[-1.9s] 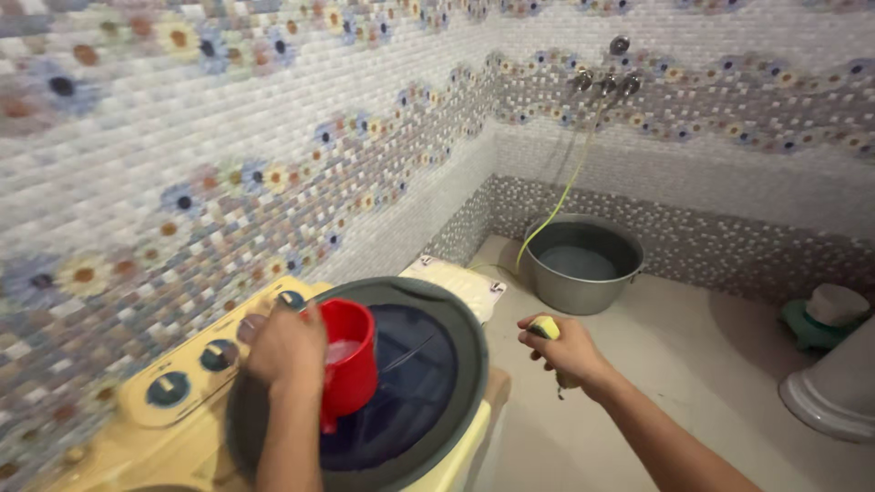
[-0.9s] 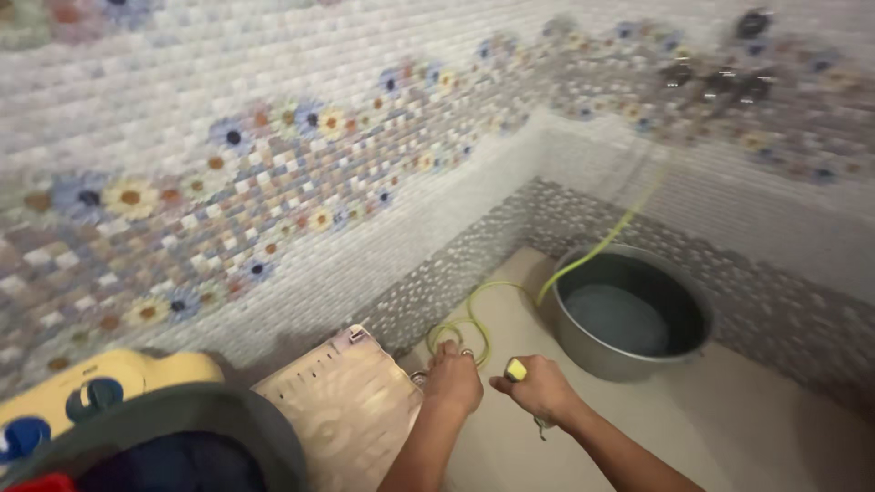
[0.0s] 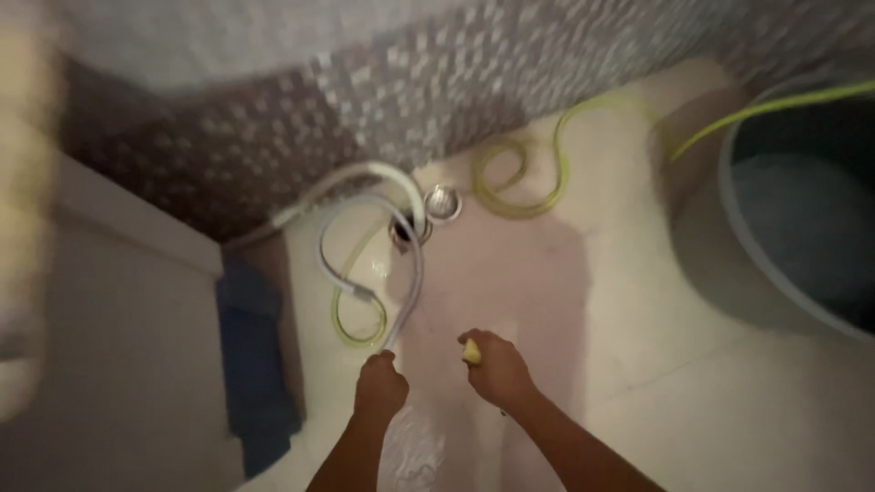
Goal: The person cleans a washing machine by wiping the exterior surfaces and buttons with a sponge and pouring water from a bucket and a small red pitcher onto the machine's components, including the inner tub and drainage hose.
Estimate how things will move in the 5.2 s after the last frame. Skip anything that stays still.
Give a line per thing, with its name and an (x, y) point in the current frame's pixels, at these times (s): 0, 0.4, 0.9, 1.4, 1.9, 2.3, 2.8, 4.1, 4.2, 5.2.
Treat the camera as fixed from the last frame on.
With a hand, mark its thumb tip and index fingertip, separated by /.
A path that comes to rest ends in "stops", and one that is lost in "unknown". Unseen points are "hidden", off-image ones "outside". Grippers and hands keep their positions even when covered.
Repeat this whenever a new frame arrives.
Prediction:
yellow and green sponge: (472, 353) (427, 351) (412, 340) (436, 259) (580, 75) hidden hidden outside outside outside
grey-white corrugated hose: (410, 253) (410, 253) (415, 305) (405, 251) (586, 146) hidden hidden hidden hidden hidden
left hand: (391, 378)/(389, 360) (388, 370)/(374, 360) (399, 337)/(395, 327) (430, 237)/(414, 236) (451, 174)/(448, 134) (481, 191)/(536, 137) unknown
right hand: (472, 365)/(462, 343) (437, 359)/(424, 333) (427, 343)/(402, 317) (429, 266)/(427, 252) (530, 63)/(529, 78) unknown

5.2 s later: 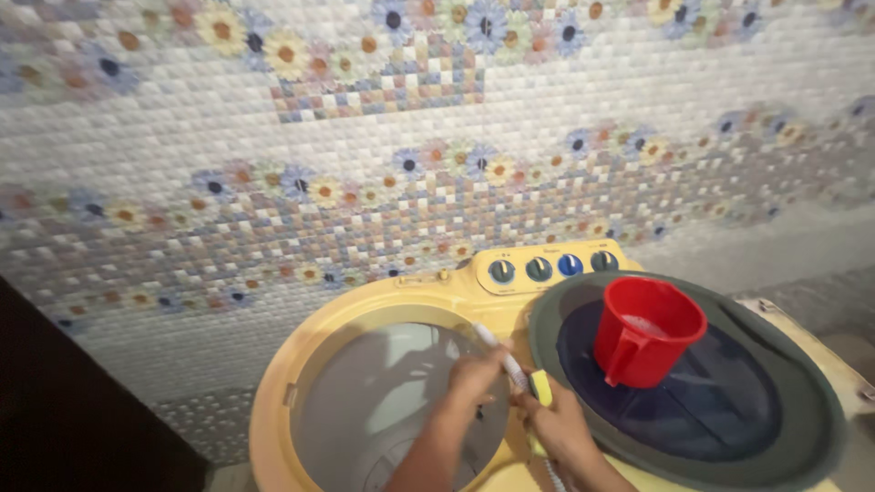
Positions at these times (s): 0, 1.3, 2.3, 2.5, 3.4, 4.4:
yellow and green sponge: (540, 391) outside outside outside (352, 410) (423, 376)
grey-white corrugated hose: (513, 369) (547, 431) outside outside (358, 350) (432, 327)
left hand: (509, 351)/(488, 371) (533, 358)/(535, 368) outside/(482, 488) outside (364, 348)/(386, 313) (444, 345)/(475, 321)
right hand: (518, 399)/(515, 371) (544, 485)/(561, 468) outside outside (341, 387)/(360, 378) (414, 352)/(424, 363)

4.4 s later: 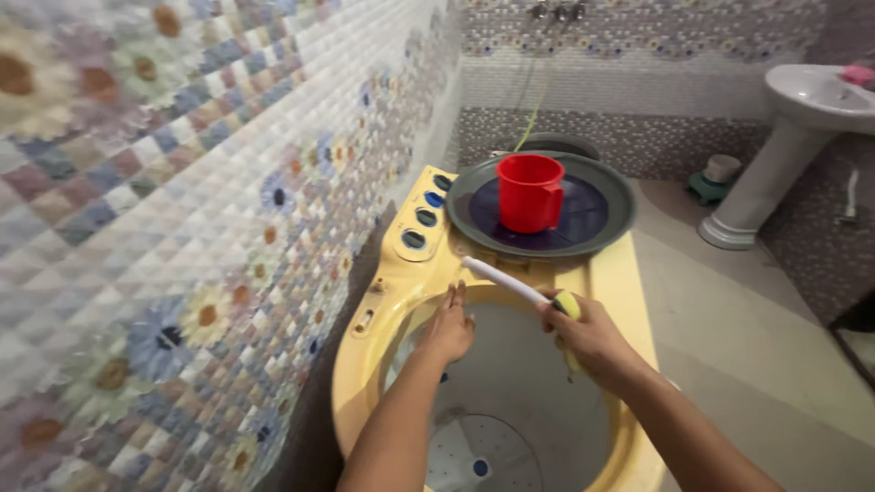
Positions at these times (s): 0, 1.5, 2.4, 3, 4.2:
yellow and green sponge: (566, 309) (699, 205) (598, 180) (677, 175) (659, 131)
red plastic pitcher: (529, 193) (532, 183) (480, 189) (520, 193) (531, 189)
grey-white corrugated hose: (514, 284) (657, 184) (564, 182) (638, 166) (623, 136)
left hand: (469, 319)/(457, 284) (568, 211)/(554, 202) (498, 201)/(491, 194) (537, 204)/(526, 189) (545, 181)/(542, 188)
right hand: (541, 307)/(535, 314) (680, 194)/(665, 192) (582, 182)/(572, 189) (660, 176)/(646, 180) (643, 139)/(636, 144)

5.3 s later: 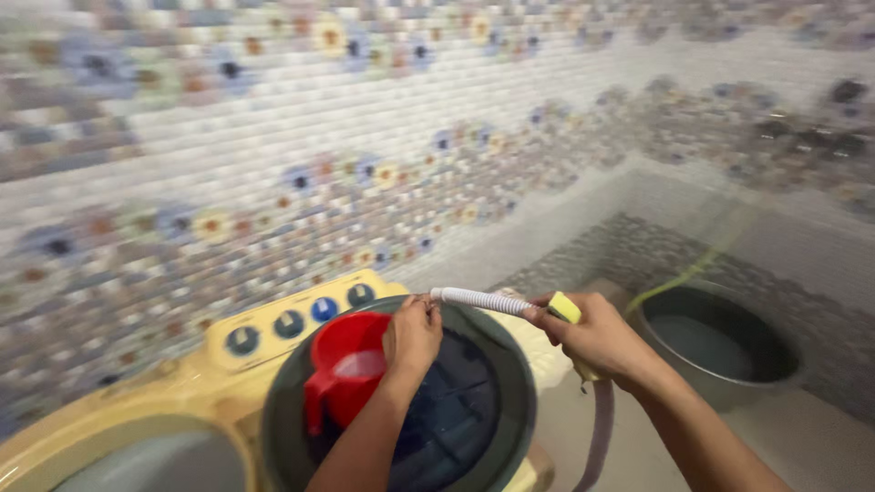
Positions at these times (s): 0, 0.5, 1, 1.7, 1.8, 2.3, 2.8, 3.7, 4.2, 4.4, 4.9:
yellow and green sponge: (563, 309) (472, 334) (253, 418) (198, 392) (180, 377) (187, 377) (212, 387) (654, 323) (687, 321) (717, 289) (775, 194)
grey-white corrugated hose: (495, 302) (416, 336) (195, 404) (160, 389) (175, 371) (192, 366) (204, 384) hidden hidden hidden hidden
left hand: (435, 308)/(434, 303) (336, 354)/(337, 348) (224, 391)/(230, 376) (185, 392)/(186, 373) (177, 369)/(179, 354) (192, 365)/(198, 359) (195, 367)/(202, 366) (616, 290)/(621, 275) (697, 297)/(671, 296) (731, 262)/(722, 276) (785, 180)/(770, 180)
right hand: (527, 314)/(527, 316) (441, 344)/(457, 345) (215, 425)/(239, 414) (171, 404)/(201, 393) (160, 387)/(188, 382) (168, 381)/(193, 377) (198, 401)/(215, 384) (645, 302)/(649, 302) (706, 302)/(719, 301) (749, 267)/(731, 272) (821, 179)/(829, 189)

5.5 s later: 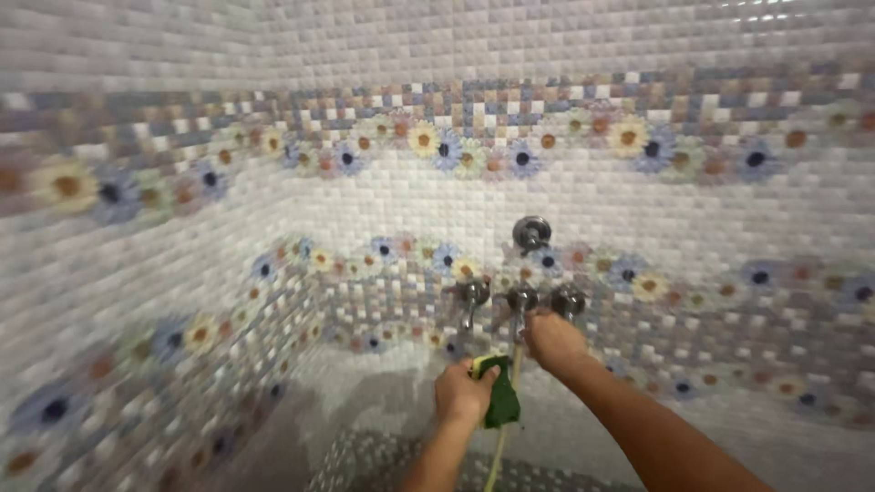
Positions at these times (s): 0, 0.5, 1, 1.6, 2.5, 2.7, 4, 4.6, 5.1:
yellow and green sponge: (498, 391) (486, 357) (413, 343) outside hidden hidden hidden hidden hidden
left hand: (495, 369)/(483, 365) (489, 335)/(481, 334) (412, 321)/(398, 321) outside unknown
right hand: (523, 336)/(530, 329) (529, 295)/(532, 291) (464, 301)/(468, 302) outside unknown

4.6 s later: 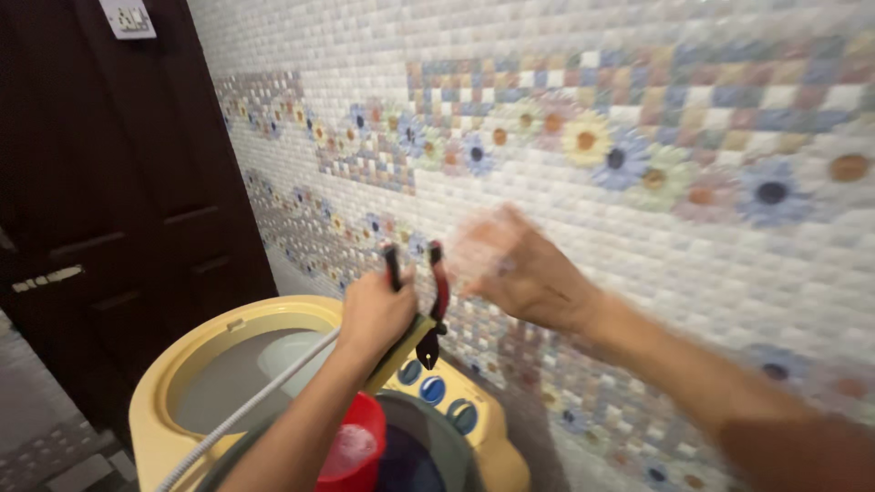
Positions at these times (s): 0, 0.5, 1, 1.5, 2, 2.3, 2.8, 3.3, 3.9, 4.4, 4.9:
yellow and green sponge: (399, 351) (378, 377) (396, 376) (409, 388) (422, 389) (418, 390) (414, 387) (410, 386) (414, 390) (419, 390) (497, 380)
red and black pliers: (424, 307) (399, 326) (411, 332) (425, 338) (449, 344) (443, 349) (443, 353) (440, 362) (450, 374) (441, 366) (432, 357)
bright blue control knob: (432, 391) (432, 391) (409, 457) outside stops
left hand: (413, 277)/(399, 296) (381, 303)/(385, 327) (395, 310)/(392, 336) (408, 326)/(406, 346) (440, 336)/(430, 351) (436, 345)/(425, 355) (435, 342)/(423, 354) (438, 350)/(427, 356) (439, 337)/(384, 315) (441, 333)/(389, 302) (443, 351)/(406, 367)
right hand: (477, 293)/(463, 266) (438, 393)/(433, 384) (425, 444)/(428, 427) (456, 491)/(471, 463) (439, 359)/(449, 363) (436, 358)/(440, 374) (439, 360)/(450, 373) (434, 370)/(442, 376) (441, 389)/(429, 375) (440, 366)/(412, 349) (414, 365)/(416, 357)

